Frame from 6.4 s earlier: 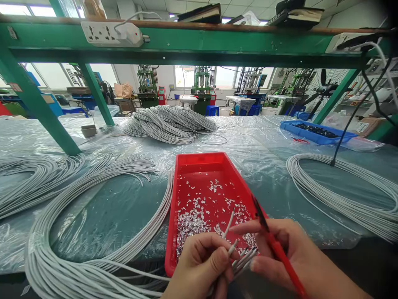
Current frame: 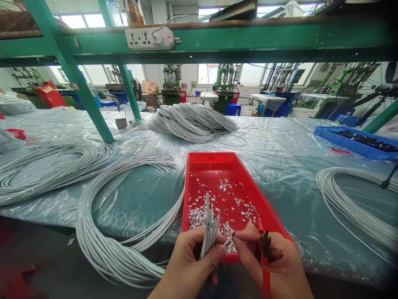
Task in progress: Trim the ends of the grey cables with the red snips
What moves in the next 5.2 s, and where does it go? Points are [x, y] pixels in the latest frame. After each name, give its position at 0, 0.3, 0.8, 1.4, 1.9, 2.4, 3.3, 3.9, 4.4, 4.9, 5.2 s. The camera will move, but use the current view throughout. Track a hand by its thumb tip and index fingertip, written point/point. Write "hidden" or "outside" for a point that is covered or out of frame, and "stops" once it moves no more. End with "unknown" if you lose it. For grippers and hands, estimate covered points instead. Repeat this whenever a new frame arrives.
red snips: [266, 259] [256, 252] [260, 252] [246, 234] [255, 242] [251, 243] [250, 256] [250, 263] [265, 258] [249, 249] [251, 252]
small bunch of grey cables: [210, 237] [214, 236] [212, 233] [216, 230] [209, 227] [217, 235] [205, 231] [202, 229] [212, 230] [214, 238] [216, 236]
left hand: [229, 246]/[227, 248] [232, 240]/[228, 249] [228, 235]/[221, 254] [229, 228]/[220, 245] [229, 228]/[225, 236] [231, 235]/[222, 252] [221, 231]/[220, 235] [211, 241]/[218, 248] [230, 238]/[227, 242] [236, 241]/[231, 249] [235, 239]/[228, 249]
right hand: [237, 239]/[233, 243] [239, 245]/[232, 243] [233, 229]/[227, 233] [236, 233]/[239, 243] [231, 228]/[227, 227] [243, 239]/[247, 252] unknown

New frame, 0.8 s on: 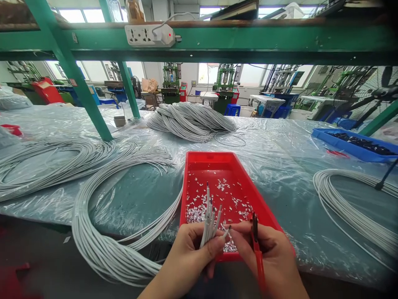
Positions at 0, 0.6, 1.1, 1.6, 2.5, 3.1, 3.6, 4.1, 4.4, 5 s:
red snips: [257, 252] [243, 234] [252, 242] [249, 243] [247, 255] [246, 262] [262, 258] [247, 248] [248, 251] [269, 242]
small bunch of grey cables: [210, 232] [214, 229] [207, 226] [215, 234] [203, 230] [200, 228] [210, 229] [212, 237] [213, 235] [211, 230]
left hand: [225, 234]/[219, 253] [227, 228]/[217, 244] [227, 227]/[223, 235] [229, 234]/[220, 251] [219, 230]/[218, 234] [209, 240]/[215, 247] [227, 237]/[225, 241] [234, 240]/[229, 248] [233, 238]/[226, 248] [228, 229]/[223, 240]
right hand: [231, 229]/[225, 232] [233, 232]/[236, 242] [229, 227]/[225, 226] [241, 238]/[244, 252] unknown

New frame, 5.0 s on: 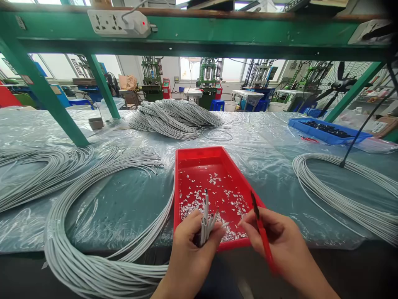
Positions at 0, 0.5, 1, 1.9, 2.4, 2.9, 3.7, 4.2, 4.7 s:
red snips: [262, 230] [250, 222] [248, 234] [245, 233] [243, 233] [248, 235] [267, 220] hidden hidden
small bunch of grey cables: [206, 228] [209, 220] [207, 221] [201, 225] [198, 215] [200, 216] [204, 211] [206, 227] [207, 234]
left hand: [223, 225]/[219, 236] [226, 217]/[224, 228] [225, 221]/[222, 228] [222, 222]/[219, 227] [218, 211]/[212, 215] [219, 218]/[216, 219] [220, 213]/[222, 218] [230, 225]/[218, 228] [234, 238]/[222, 236]
right hand: [236, 224]/[241, 230] [223, 218]/[224, 221] [227, 221]/[224, 229] unknown

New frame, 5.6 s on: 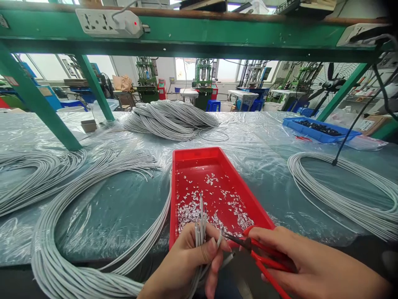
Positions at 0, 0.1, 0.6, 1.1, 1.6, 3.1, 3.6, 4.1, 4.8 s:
red snips: [257, 252] [256, 236] [255, 232] [259, 239] [241, 234] [243, 270] [245, 275] [247, 281] [249, 258]
small bunch of grey cables: [201, 236] [200, 236] [202, 239] [202, 227] [197, 222] [188, 248] [189, 257] [190, 259] [194, 248]
left hand: [217, 239]/[226, 248] [217, 240]/[227, 249] [221, 242]/[228, 259] [221, 222]/[213, 225] [218, 218]/[213, 216] [213, 255]/[204, 254] [220, 275]/[205, 272] [214, 274]/[216, 277] [216, 256]/[219, 268]
right hand: [263, 268]/[249, 255] [254, 257]/[237, 236] [219, 248]/[231, 246] [225, 226]/[230, 235] [250, 265]/[234, 215] outside/[234, 253] unknown

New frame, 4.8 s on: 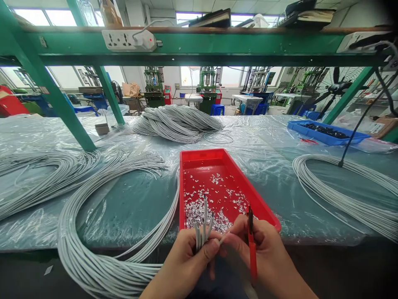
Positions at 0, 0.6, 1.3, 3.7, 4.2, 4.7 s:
red snips: [252, 243] [253, 211] [246, 241] [256, 251] [260, 222] [249, 212]
small bunch of grey cables: [202, 235] [204, 225] [205, 224] [209, 232] [210, 228] [209, 227]
left hand: [223, 240]/[225, 254] [222, 223]/[216, 220] [223, 222]/[217, 225] [232, 230]/[219, 241] [229, 226]/[225, 238] [223, 227]/[224, 238]
right hand: [216, 240]/[226, 248] [228, 216]/[232, 219] [260, 277]/[237, 228] [258, 280]/[245, 240] [242, 229]/[244, 211] [225, 220]/[238, 200]

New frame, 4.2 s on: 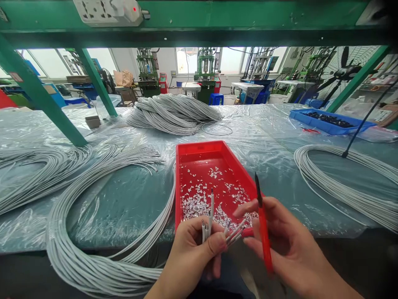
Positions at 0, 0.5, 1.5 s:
red snips: [263, 225] [251, 215] [245, 240]
small bunch of grey cables: [207, 231] [206, 230] [200, 221]
left hand: [228, 230]/[223, 240] [221, 230]/[222, 241] [214, 216]/[214, 222]
right hand: [243, 233]/[244, 211] [224, 224]/[238, 199] [253, 285]/[237, 223]

